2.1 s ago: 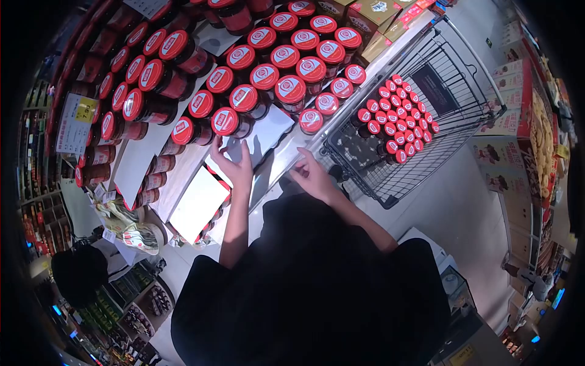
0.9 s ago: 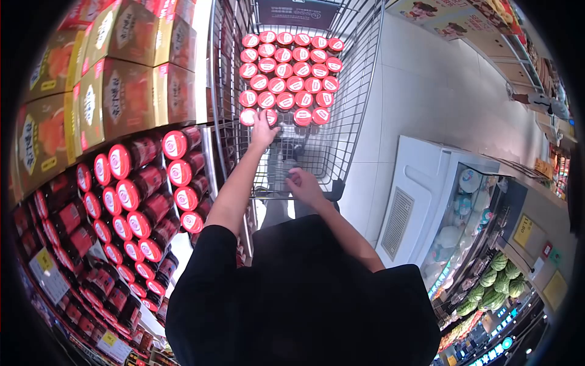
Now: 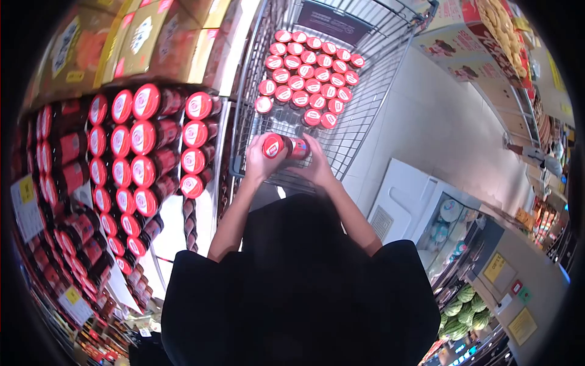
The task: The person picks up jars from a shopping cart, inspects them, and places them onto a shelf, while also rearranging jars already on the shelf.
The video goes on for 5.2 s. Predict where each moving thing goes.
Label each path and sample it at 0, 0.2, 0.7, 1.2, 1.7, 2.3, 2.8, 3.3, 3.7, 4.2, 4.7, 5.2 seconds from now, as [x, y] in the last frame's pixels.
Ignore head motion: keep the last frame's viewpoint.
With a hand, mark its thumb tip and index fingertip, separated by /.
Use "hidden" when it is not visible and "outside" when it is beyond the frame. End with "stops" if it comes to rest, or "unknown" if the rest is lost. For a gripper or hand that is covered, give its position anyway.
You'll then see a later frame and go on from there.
red-lidded sauce jar: [284, 147] [266, 169] [199, 239] [160, 269] [147, 261] stops
red-lidded sauce jar: [312, 119] [312, 119] [312, 119] [312, 119] [312, 119] [312, 119] [312, 119] [312, 119] [312, 118] [301, 127] [265, 165] [192, 234]
left hand: [284, 149]/[273, 133] [258, 173]/[245, 158] [195, 259]/[172, 239] [163, 272]/[145, 279] [153, 261]/[134, 270] [153, 260]/[134, 272] [188, 222]/[177, 218] [292, 149]/[289, 131] [314, 130]/[316, 108] [302, 134]/[300, 115] [264, 176]/[249, 151] [190, 264]/[160, 252]
right hand: [290, 169]/[304, 135] [273, 184]/[279, 156] [219, 252]/[207, 231] [181, 268]/[176, 250] [189, 250]/[194, 244] [194, 258]/[198, 249] [228, 208]/[229, 201] [299, 158]/[301, 157] [306, 148]/[306, 148] [304, 147]/[312, 137] [266, 183]/[264, 158] [201, 269]/[190, 248]

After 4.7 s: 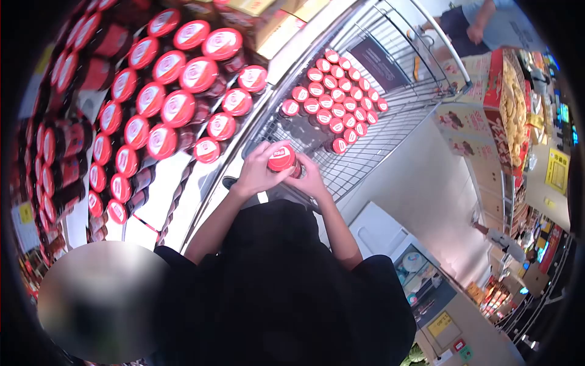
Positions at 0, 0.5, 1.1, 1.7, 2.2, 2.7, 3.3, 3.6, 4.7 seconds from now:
red-lidded sauce jar: [283, 161] [183, 205] [143, 243] [148, 243] [158, 233] [156, 214] [147, 212] stops
left hand: [289, 169]/[286, 141] [182, 230]/[151, 204] [127, 258]/[121, 239] [129, 255]/[124, 241] [164, 249]/[138, 242] [161, 239]/[144, 231] [159, 234]/[143, 223] [158, 232]/[141, 223] [158, 237]/[145, 230]
right hand: [283, 177]/[289, 154] [187, 239]/[184, 213] [152, 272]/[145, 252] [155, 266]/[149, 250] [174, 254]/[158, 237] [162, 236]/[155, 222] [152, 230]/[144, 212] [152, 230]/[144, 214] [156, 225]/[149, 208]

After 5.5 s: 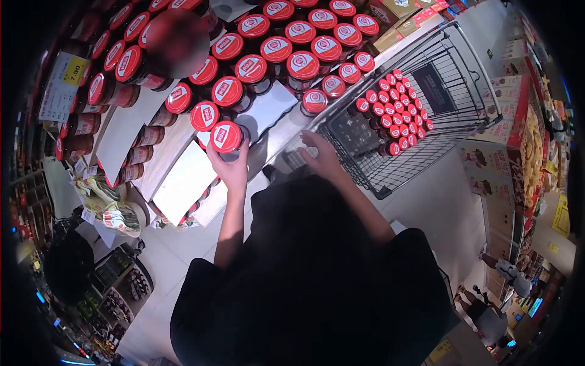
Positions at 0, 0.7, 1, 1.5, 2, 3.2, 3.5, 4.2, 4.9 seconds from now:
red-lidded sauce jar: [229, 140] [300, 131] [298, 121] stops
red-lidded sauce jar: [360, 106] [360, 106] [360, 106] [360, 106] [360, 106] [368, 123] [384, 135] [333, 147] [278, 141]
left hand: [246, 141]/[215, 134] [310, 137]/[291, 122] [311, 127]/[288, 115] [310, 126]/[289, 114] [312, 154]/[298, 138] [373, 130]/[369, 114] [387, 133]/[376, 122] [332, 161]/[319, 127] [292, 143]/[266, 135]
right hand: [299, 151]/[304, 131] [316, 140]/[321, 123] [308, 138]/[311, 125] [310, 145]/[312, 131] [353, 158]/[354, 152] [380, 156]/[381, 153] [386, 149]/[402, 135] [349, 160]/[345, 139] [295, 154]/[289, 154]

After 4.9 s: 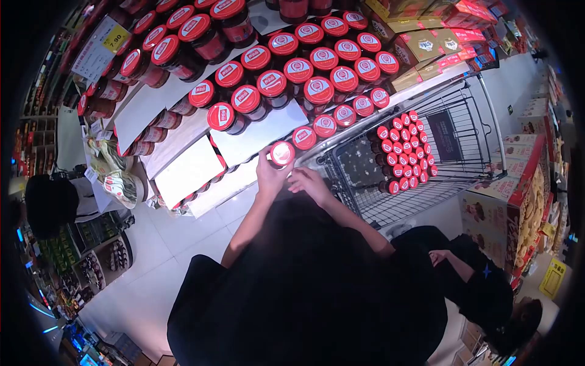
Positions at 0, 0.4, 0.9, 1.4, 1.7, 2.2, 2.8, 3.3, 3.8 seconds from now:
red-lidded sauce jar: [390, 187] [390, 187] [390, 187] [390, 187] [393, 189] [383, 187] [365, 174] [311, 165] [251, 172]
left hand: [294, 160]/[272, 147] [295, 160]/[273, 146] [319, 176]/[319, 160] [383, 189]/[393, 179] [392, 194]/[407, 187] [389, 192]/[394, 182] [378, 171]/[375, 157] [312, 166]/[299, 141] [263, 182]/[239, 162]
right hand: [295, 171]/[290, 170] [305, 173]/[303, 173] [353, 182]/[348, 182] [365, 199]/[366, 200] [372, 197]/[373, 200] [368, 197]/[369, 199] [368, 188]/[383, 174] [323, 185]/[320, 170] [266, 190]/[268, 175]

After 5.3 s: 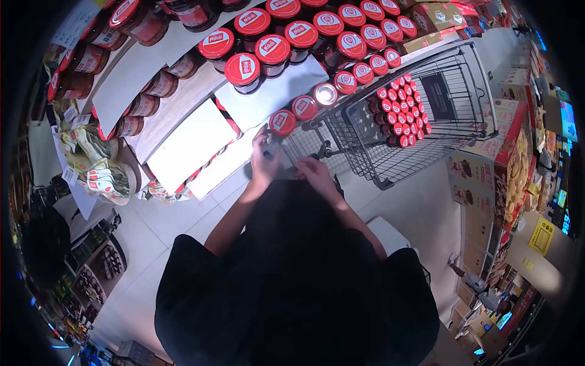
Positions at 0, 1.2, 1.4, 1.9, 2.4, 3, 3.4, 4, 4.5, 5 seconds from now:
red-lidded sauce jar: [401, 141] [401, 141] [401, 141] [401, 141] [402, 143] [400, 147] [392, 149] [302, 158] [255, 143] [258, 140]
left hand: [278, 147]/[267, 135] [344, 173]/[346, 166] [360, 156]/[361, 151] [385, 149]/[387, 144] [406, 149]/[415, 142] [407, 151]/[411, 141] [401, 139]/[398, 130] [311, 165]/[288, 144] [275, 143]/[242, 134] [280, 144]/[250, 133]
right hand: [298, 164]/[296, 159] [356, 171]/[350, 166] [369, 169]/[365, 166] [387, 166]/[385, 163] [422, 160]/[420, 156] [437, 163]/[438, 159] [408, 165]/[417, 144] [326, 172]/[312, 148] [309, 176]/[303, 164] [322, 165]/[319, 156]

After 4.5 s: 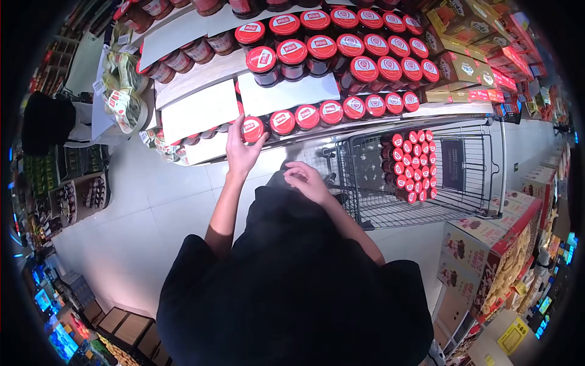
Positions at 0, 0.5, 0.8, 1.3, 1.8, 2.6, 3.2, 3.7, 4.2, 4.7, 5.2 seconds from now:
red-lidded sauce jar: [408, 185] [408, 185] [408, 185] [408, 185] [407, 184] [398, 195] [374, 182] [349, 189] [320, 126] [329, 81] [332, 77]
left hand: [266, 134]/[242, 114] [272, 139]/[250, 118] [309, 150]/[310, 140] [381, 191]/[386, 188] [401, 191]/[410, 184] [398, 201]/[407, 189] [381, 170]/[375, 160] [350, 205]/[357, 162] [341, 136]/[316, 110] [351, 89]/[323, 64] [344, 90]/[323, 61]
right hand: [286, 178]/[286, 166] [304, 175]/[305, 166] [303, 182]/[304, 184] [337, 192]/[332, 192] [411, 211]/[410, 209] [413, 216]/[414, 212] [367, 199]/[385, 184] [359, 207]/[355, 185] [335, 146]/[346, 133] [323, 104]/[339, 85] [332, 102]/[347, 86]

